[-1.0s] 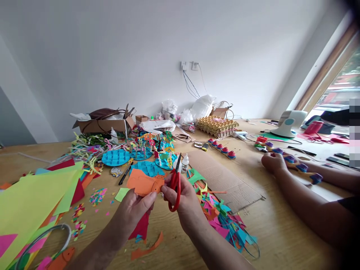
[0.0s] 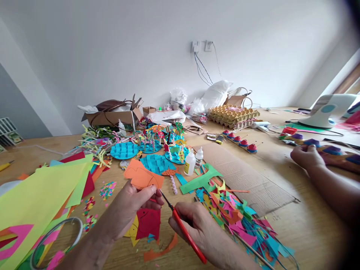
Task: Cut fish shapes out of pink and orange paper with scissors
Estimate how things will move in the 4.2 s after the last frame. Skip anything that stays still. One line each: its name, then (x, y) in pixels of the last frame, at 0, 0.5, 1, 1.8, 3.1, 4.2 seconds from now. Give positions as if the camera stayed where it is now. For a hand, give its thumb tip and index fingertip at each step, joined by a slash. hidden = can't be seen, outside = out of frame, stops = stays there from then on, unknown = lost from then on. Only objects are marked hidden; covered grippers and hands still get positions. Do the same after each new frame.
red-handled scissors: (180, 224) (180, 224) (179, 224) (178, 222) (196, 195) (180, 214)
orange paper with fish outline: (143, 175) (145, 176) (145, 177) (145, 177) (155, 186) (153, 201)
left hand: (161, 187)/(160, 187) (161, 190)/(162, 194) (159, 193)/(161, 196) (160, 192)/(161, 196) (169, 193)/(167, 197) (164, 187)/(162, 188)
right hand: (169, 218)/(185, 232) (170, 220)/(184, 232) (168, 220)/(185, 232) (168, 218)/(185, 229) (179, 202)/(182, 195) (168, 211)/(177, 222)

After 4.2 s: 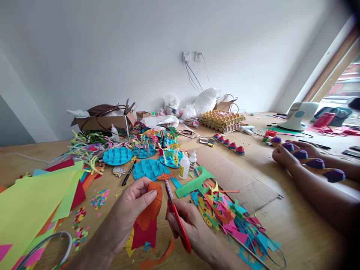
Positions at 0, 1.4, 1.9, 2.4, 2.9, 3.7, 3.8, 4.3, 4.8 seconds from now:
red-handled scissors: (177, 218) (176, 223) stops
orange paper with fish outline: (150, 205) (148, 213) (148, 214) (149, 213) (149, 213) (154, 217) stops
left hand: (161, 190)/(159, 192) (161, 192)/(159, 196) (160, 190)/(157, 195) (160, 191)/(157, 198) (160, 191)/(157, 198) (165, 194)/(160, 203) stops
right hand: (165, 215)/(174, 226) (162, 221)/(177, 235) (162, 219)/(175, 234) (166, 218)/(174, 233) (166, 219)/(173, 235) (165, 218)/(170, 236) (165, 216)/(168, 236) (163, 216)/(168, 238) (163, 219)/(170, 238)

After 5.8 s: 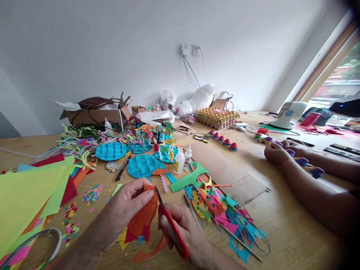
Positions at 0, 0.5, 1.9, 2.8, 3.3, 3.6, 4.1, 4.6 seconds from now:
red-handled scissors: (171, 220) (182, 203) (183, 193) (168, 222) stops
orange paper with fish outline: (145, 211) (150, 207) (147, 185) (137, 179) stops
left hand: (158, 191)/(154, 199) (157, 200)/(156, 207) (160, 191)/(158, 199) (153, 185)/(154, 184) (154, 186)/(157, 182) (155, 185)/(157, 183) (156, 185)/(156, 188) (155, 186)/(156, 186)
right hand: (158, 214)/(167, 234) (172, 193)/(175, 210) (169, 193)/(172, 199) (154, 212)/(161, 235) (155, 213)/(160, 235) (155, 211)/(159, 233) stops

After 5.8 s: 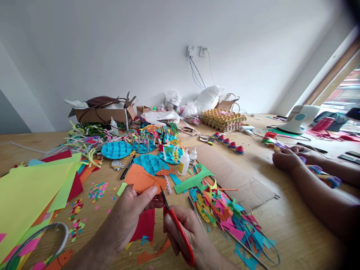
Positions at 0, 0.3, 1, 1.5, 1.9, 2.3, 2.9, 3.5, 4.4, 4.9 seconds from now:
orange paper with fish outline: (145, 179) (144, 179) (145, 180) (147, 182) (146, 182) (145, 184) (144, 187) (145, 184) (153, 191) (153, 191)
left hand: (163, 186)/(163, 188) (161, 187)/(162, 186) (161, 187)/(162, 184) (163, 193)/(163, 191) (161, 193)/(163, 194) (158, 189)/(162, 195) (157, 193)/(158, 199) (155, 187)/(148, 198) (163, 190)/(158, 204) (165, 191)/(160, 203)
right hand: (160, 212)/(169, 235) (160, 216)/(169, 236) (160, 216)/(173, 232) (159, 219)/(173, 232) (160, 219)/(173, 235) (161, 219)/(174, 235) (158, 221)/(178, 234) (159, 224)/(178, 234) (167, 215)/(163, 236) (167, 214)/(166, 236)

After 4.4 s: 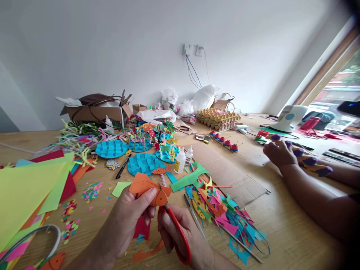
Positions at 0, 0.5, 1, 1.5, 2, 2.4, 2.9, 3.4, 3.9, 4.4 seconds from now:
right hand: (163, 213)/(158, 234) (162, 212)/(162, 234) (162, 211)/(163, 231) (161, 211)/(163, 232) (158, 213)/(167, 232) (155, 213)/(163, 233) (155, 215)/(165, 234) (156, 217)/(170, 235) (153, 221)/(167, 235) (154, 220)/(169, 234)

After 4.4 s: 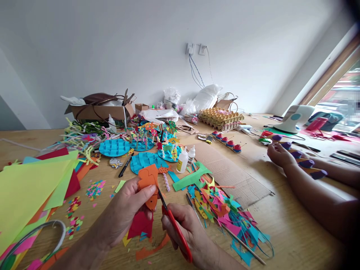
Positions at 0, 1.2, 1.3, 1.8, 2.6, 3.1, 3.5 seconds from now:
orange paper with fish outline: (149, 184) (151, 187) (151, 187) (152, 188) (150, 190) (149, 191) (148, 192)
right hand: (157, 219)/(172, 233) (160, 215)/(167, 234) (160, 213)/(167, 233) (161, 211)/(166, 231) (159, 215)/(170, 234) (159, 217)/(171, 233) (156, 223)/(171, 236)

